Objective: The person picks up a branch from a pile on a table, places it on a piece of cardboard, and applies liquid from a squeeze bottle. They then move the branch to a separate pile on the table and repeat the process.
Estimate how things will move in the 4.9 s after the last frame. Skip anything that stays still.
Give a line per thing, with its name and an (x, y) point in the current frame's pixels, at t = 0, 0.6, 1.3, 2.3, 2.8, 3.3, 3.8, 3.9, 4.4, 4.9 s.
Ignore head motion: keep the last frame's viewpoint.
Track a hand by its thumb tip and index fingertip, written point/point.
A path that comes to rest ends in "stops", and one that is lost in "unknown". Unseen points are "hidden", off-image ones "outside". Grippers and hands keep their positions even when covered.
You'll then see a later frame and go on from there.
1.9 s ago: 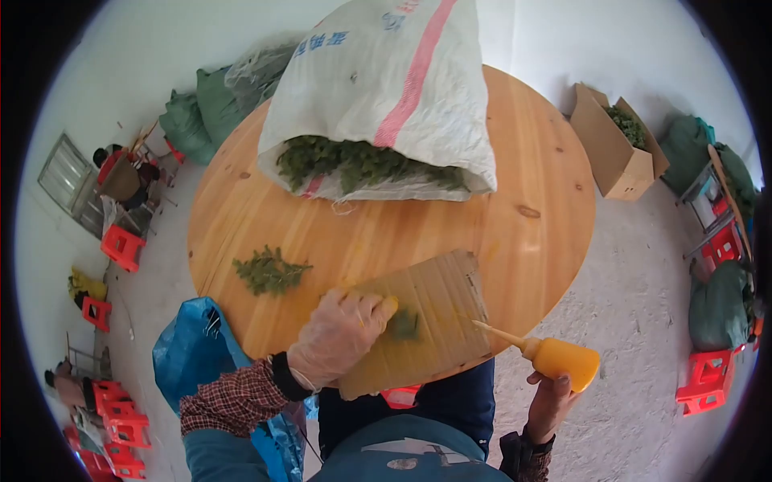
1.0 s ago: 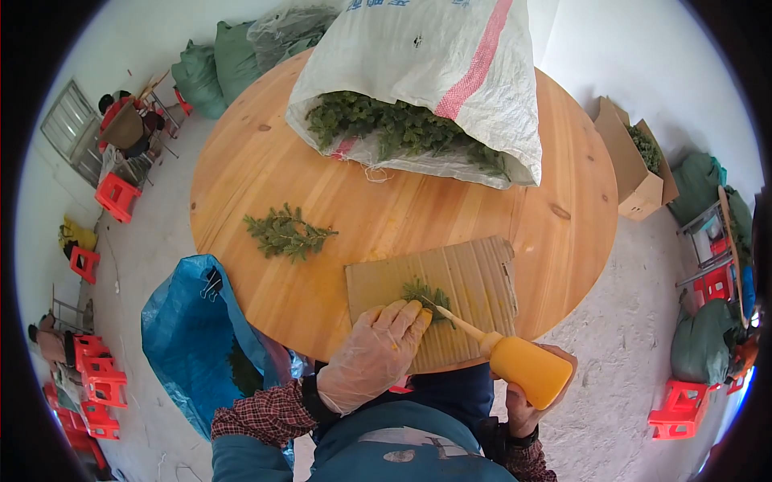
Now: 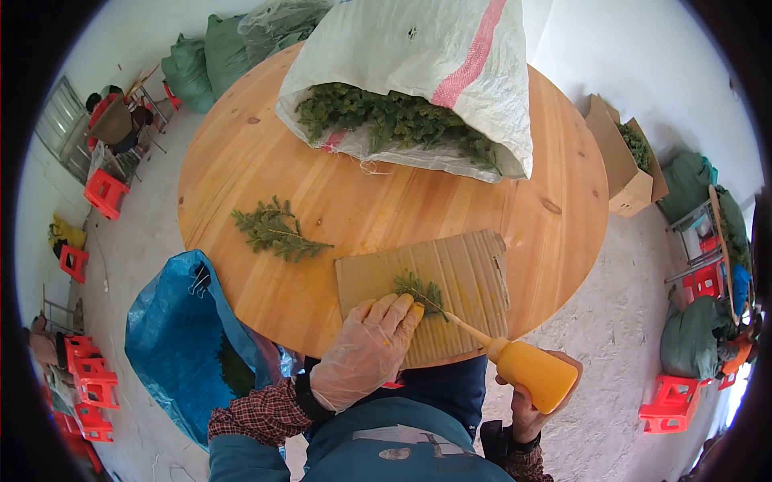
yellow squeeze bottle: (531, 371) (548, 384) (526, 322) (523, 321) (518, 326) (516, 325) (517, 325) (517, 325) (522, 330) (523, 330)
green sprig: (420, 294) (421, 295) (370, 281) hidden hidden hidden hidden hidden hidden hidden
green sprig: hidden hidden hidden hidden hidden hidden hidden (412, 175) (400, 238) (379, 291)
bunch of green sprigs: hidden hidden hidden hidden (429, 133) (441, 176) (444, 198) stops
left hand: (404, 343)/(414, 308) (402, 338)/(415, 305) (348, 285)/(354, 268) (378, 132)/(366, 75) (432, 142)/(405, 98) (403, 179)/(400, 162) (422, 186)/(427, 174) (422, 187)/(425, 175) (389, 221)/(391, 219) (356, 294)/(364, 268)
right hand: (512, 390)/(554, 355) (537, 402)/(561, 366) (548, 335)/(533, 305) (538, 334)/(522, 312) (531, 338)/(519, 315) (531, 337)/(517, 314) (530, 337)/(518, 313) (530, 338)/(517, 314) (535, 345)/(516, 319) (537, 345)/(520, 317)

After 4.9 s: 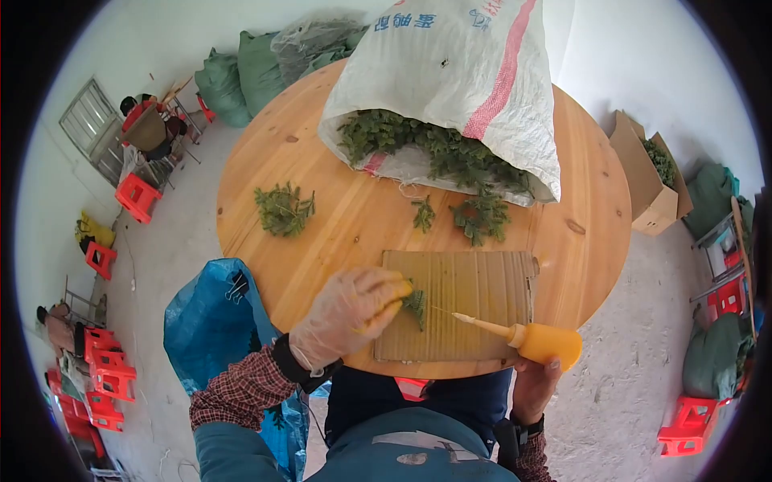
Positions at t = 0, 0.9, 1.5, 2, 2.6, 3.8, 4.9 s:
yellow squeeze bottle: (544, 345) (544, 345) (544, 345) (530, 355) (504, 356) (499, 357) (511, 387)
green sprig: (414, 305) (415, 301) (421, 297) (428, 295) stops
left hand: (392, 307)/(401, 284) (404, 329)/(403, 313) (415, 311)/(412, 289) (408, 323)/(421, 297) stops

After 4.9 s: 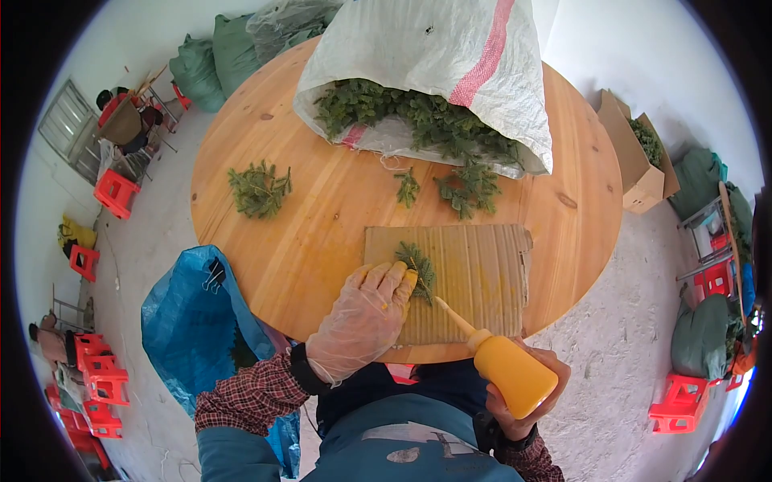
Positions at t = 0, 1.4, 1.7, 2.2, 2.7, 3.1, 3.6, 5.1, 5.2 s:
yellow squeeze bottle: (511, 371) (547, 344) (562, 345) (561, 350) (513, 359) (495, 356) (502, 365) (564, 355) (567, 353)
green sprig: (417, 270) (281, 213) stops
small green sprig: (407, 186) (407, 186) (413, 208) (407, 292) (405, 284) (403, 284) (405, 285) (396, 268) (340, 214)
left hand: (399, 307)/(406, 275) (398, 202)/(381, 198) (390, 203)/(388, 194) (372, 284)/(378, 252) (383, 320)/(397, 300) (385, 322)/(399, 299) (386, 321)/(398, 300) (370, 288)/(390, 263) (326, 254)/(341, 224)
right hand: (476, 394)/(537, 350) (556, 359)/(550, 330) (571, 359)/(564, 330) (568, 369)/(566, 333) (487, 386)/(538, 338) (461, 381)/(523, 336) (467, 390)/(528, 345) (567, 374)/(574, 335) (571, 372)/(576, 334)

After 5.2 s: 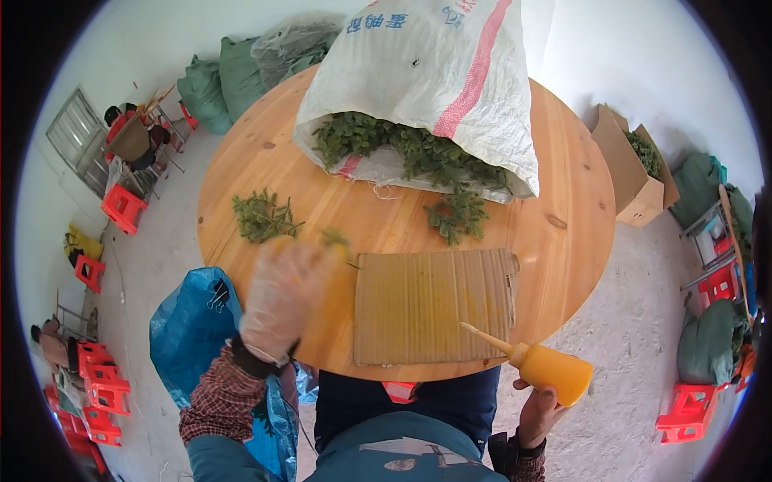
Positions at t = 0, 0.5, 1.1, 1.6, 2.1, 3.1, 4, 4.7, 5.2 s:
yellow squeeze bottle: (551, 371) (554, 370) (567, 374) (539, 366) (507, 344) (528, 367) (556, 369) (564, 373) (554, 367)
small green sprig: (334, 242) (307, 214) (307, 214) (307, 214) (307, 214) (307, 214) (307, 214) hidden hidden
green sprig: hidden (454, 217) (418, 311) (414, 298) (415, 296) (416, 296) (355, 247) (308, 234) (308, 234)
green sprig: hidden hidden (448, 233) (448, 233) (448, 233) (448, 233) (448, 233) (447, 232) (372, 264)
left hand: (320, 279)/(333, 252) (435, 241)/(437, 235) (372, 302)/(394, 300) (387, 334)/(403, 307) (389, 333)/(404, 307) (392, 332)/(406, 305) (338, 265)/(341, 234) (433, 257)/(431, 245) (364, 296)/(360, 277)
right hand: (552, 389)/(562, 352) (558, 385)/(565, 355) (570, 392)/(575, 359) (536, 386)/(551, 349) (483, 367)/(530, 328) (510, 383)/(549, 350) (557, 382)/(570, 353) (561, 383)/(576, 360) (550, 378)/(570, 355)

